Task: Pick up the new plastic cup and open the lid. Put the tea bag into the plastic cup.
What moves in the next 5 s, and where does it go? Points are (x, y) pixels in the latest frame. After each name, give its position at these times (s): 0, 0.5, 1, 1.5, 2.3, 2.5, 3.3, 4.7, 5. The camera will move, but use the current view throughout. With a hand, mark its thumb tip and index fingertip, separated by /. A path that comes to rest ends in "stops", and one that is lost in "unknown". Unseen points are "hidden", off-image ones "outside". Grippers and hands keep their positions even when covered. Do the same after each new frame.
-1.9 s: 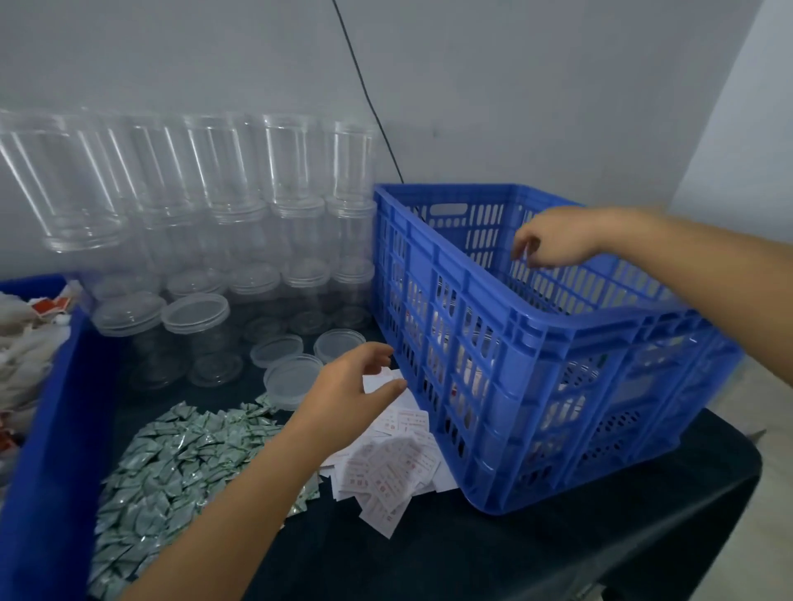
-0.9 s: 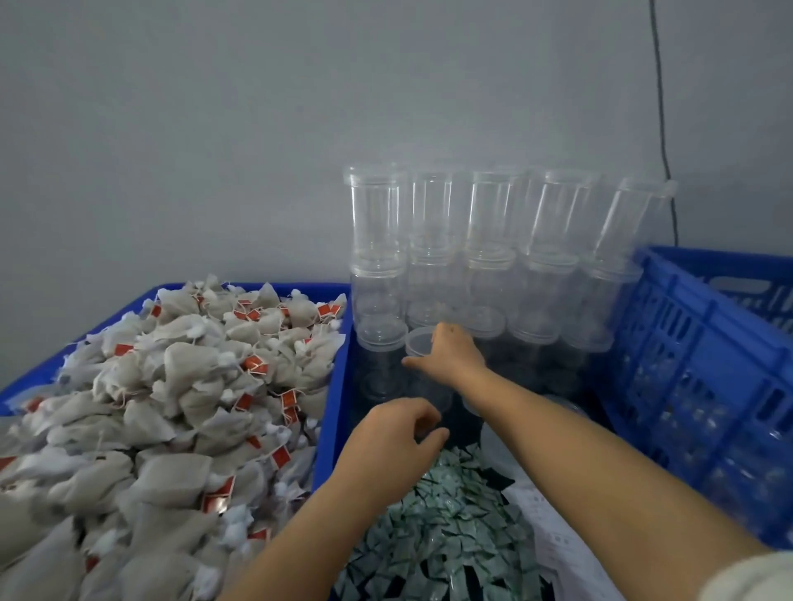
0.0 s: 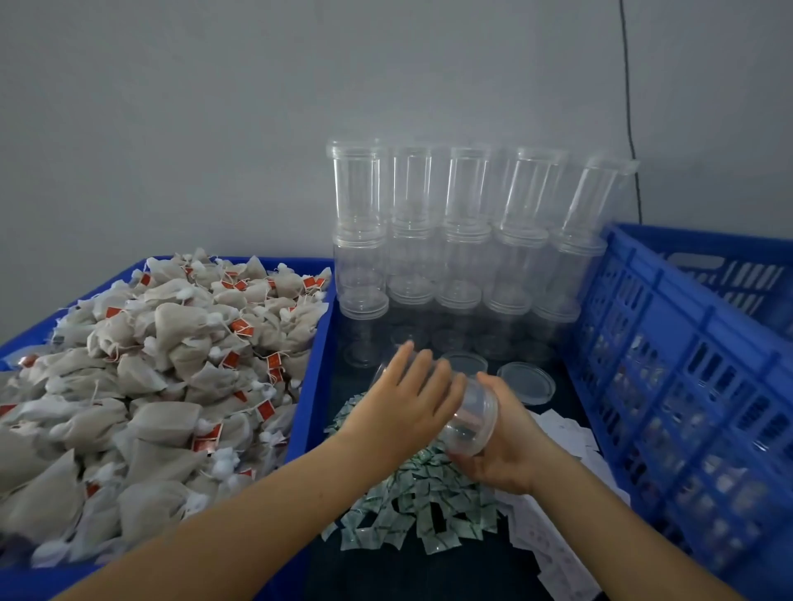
clear plastic cup: (436, 404) (448, 405) (429, 363) (428, 367) (421, 382) (383, 431) (368, 457) (371, 472) (369, 466)
clear plastic lid: (478, 416) (489, 371) (573, 305) (529, 380) stops
tea bag with red tag: hidden hidden hidden hidden hidden hidden (199, 317) (374, 463) (368, 477)
left hand: (425, 408)/(447, 381) (460, 437)/(441, 372) (432, 379)/(420, 329) (449, 418)/(413, 343) (422, 435)/(405, 361) (316, 387)/(314, 333) (221, 329)/(212, 304) (383, 434)/(377, 446) (388, 432)/(385, 422)
right hand: (465, 374)/(444, 406) (475, 357)/(444, 354) (569, 294)/(586, 272) (510, 377)/(546, 369) (403, 418)/(435, 336) (363, 464)/(399, 370) (343, 504)/(380, 403) stops

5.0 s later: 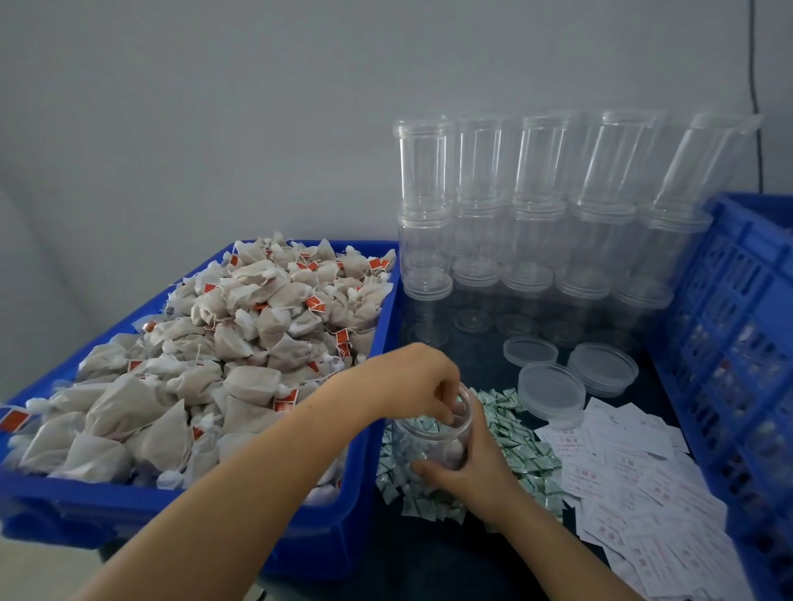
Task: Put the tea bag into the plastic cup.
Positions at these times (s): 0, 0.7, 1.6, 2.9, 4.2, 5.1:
tea bag with red tag: hidden (306, 289) (337, 275) (446, 415) (443, 451) (443, 454)
tea bag with red tag: hidden hidden hidden hidden (304, 303) (417, 318)
left hand: (451, 409)/(448, 400) (312, 296)/(305, 277) (343, 259)/(349, 257) (438, 388)/(434, 390) (312, 326)/(312, 311) (411, 302)/(413, 303)

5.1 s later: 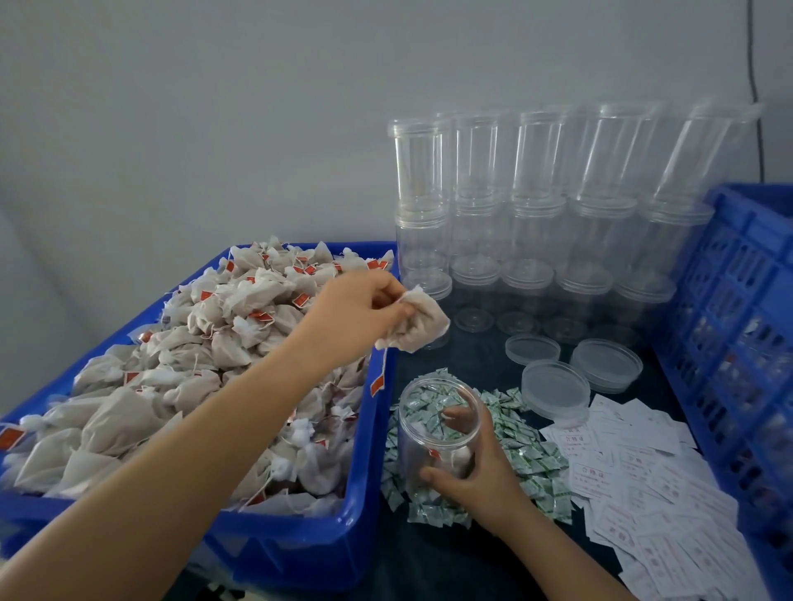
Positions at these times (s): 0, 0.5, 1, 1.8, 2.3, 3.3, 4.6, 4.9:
tea bag with red tag: (418, 321) (457, 395) (458, 407) (449, 435) (448, 435) (448, 435) hidden hidden
tea bag with red tag: hidden hidden hidden hidden (355, 344) (363, 325) (455, 432) (453, 448)
left hand: (410, 305)/(412, 306) (452, 380)/(456, 381) (439, 383)/(435, 389) (428, 328)/(436, 329) (347, 351)/(347, 334) (360, 328)/(354, 335) (448, 420)/(453, 429) (382, 435)/(391, 387)

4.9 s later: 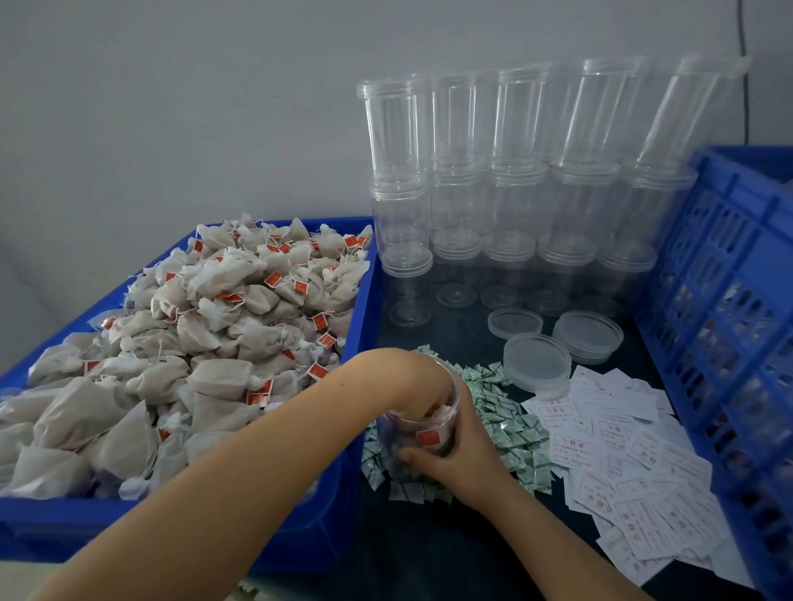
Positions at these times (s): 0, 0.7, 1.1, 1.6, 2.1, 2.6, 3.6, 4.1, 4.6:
clear plastic cup: (419, 430) (417, 416) (416, 415) (417, 413) (417, 415) (417, 417) (423, 426) (423, 432) (426, 418)
tea bag with red tag: hidden hidden hidden hidden (323, 300) (355, 303) (433, 397) (435, 410) (427, 396)
left hand: (360, 415)/(370, 366) (400, 349)/(416, 351) (314, 314)/(331, 284) (296, 315)/(297, 285) (323, 298)/(315, 293) (352, 271)/(351, 271) (433, 368)/(433, 366) (436, 383)/(421, 398) (467, 348)/(465, 357)

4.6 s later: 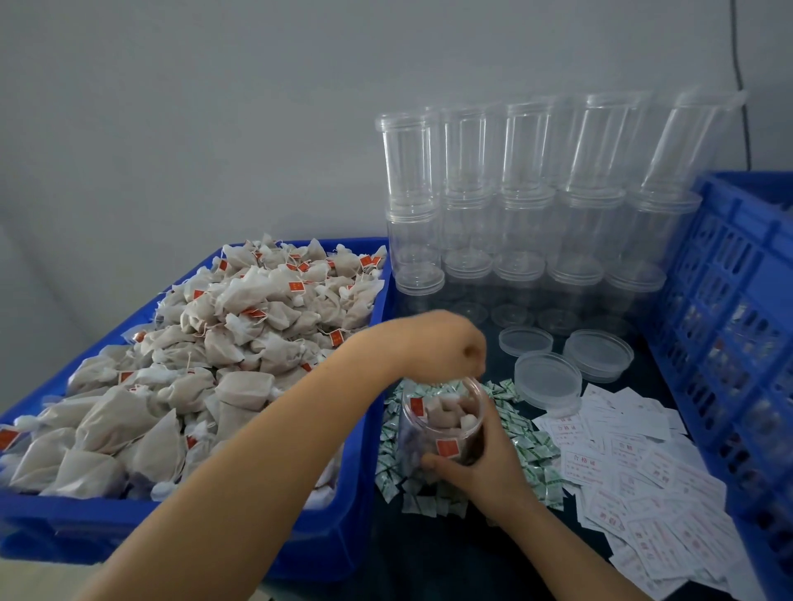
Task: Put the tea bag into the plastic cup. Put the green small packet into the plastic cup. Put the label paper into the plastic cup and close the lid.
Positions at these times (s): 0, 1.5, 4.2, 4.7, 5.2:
clear plastic cup: (439, 431) (494, 442) hidden hidden (506, 457)
tea bag with red tag: (449, 444) (506, 465) hidden hidden (501, 467)
tea bag with red tag: (440, 410) (496, 430) hidden hidden hidden
white label paper: hidden hidden (577, 465) (574, 456) (580, 397)
left hand: (479, 364)/(477, 372) (483, 352)/(492, 351) unknown
right hand: (416, 464)/(447, 383) (472, 481)/(504, 393) unknown

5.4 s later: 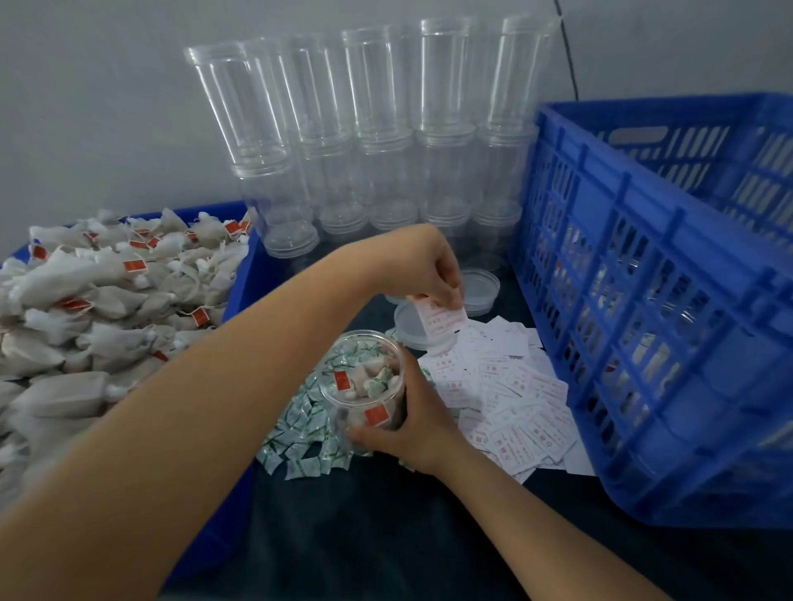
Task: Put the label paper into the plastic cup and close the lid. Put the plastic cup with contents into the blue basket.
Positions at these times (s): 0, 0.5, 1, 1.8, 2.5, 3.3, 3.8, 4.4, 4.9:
clear plastic cup: (363, 390) (366, 395) (364, 403) (362, 401) (540, 82) (764, 291) hidden hidden hidden
tea bag with red tag: (377, 410) (381, 411) hidden hidden (551, 98) hidden hidden hidden hidden
tea bag with red tag: (362, 375) hidden hidden hidden (518, 76) hidden hidden hidden hidden
small green packet: (378, 383) (393, 381) hidden hidden (567, 64) hidden hidden hidden hidden
white label paper: (440, 316) (372, 369) (378, 375) (382, 376) (557, 57) hidden hidden hidden hidden
left hand: (460, 301)/(461, 299) (367, 351)/(385, 345) (379, 351)/(393, 350) (329, 351)/(353, 292) (463, 294)/(486, 264) (582, 309)/(611, 293) (595, 304)/(622, 288) (467, 273)/(490, 256) (324, 313)/(345, 309)
right hand: (342, 432)/(370, 338) (348, 437)/(372, 342) (351, 430)/(376, 306) (363, 416)/(324, 323) (547, 28)/outside (756, 330)/(741, 285) (711, 314)/(681, 287) (530, 38)/(538, 26) (227, 149)/(281, 82)

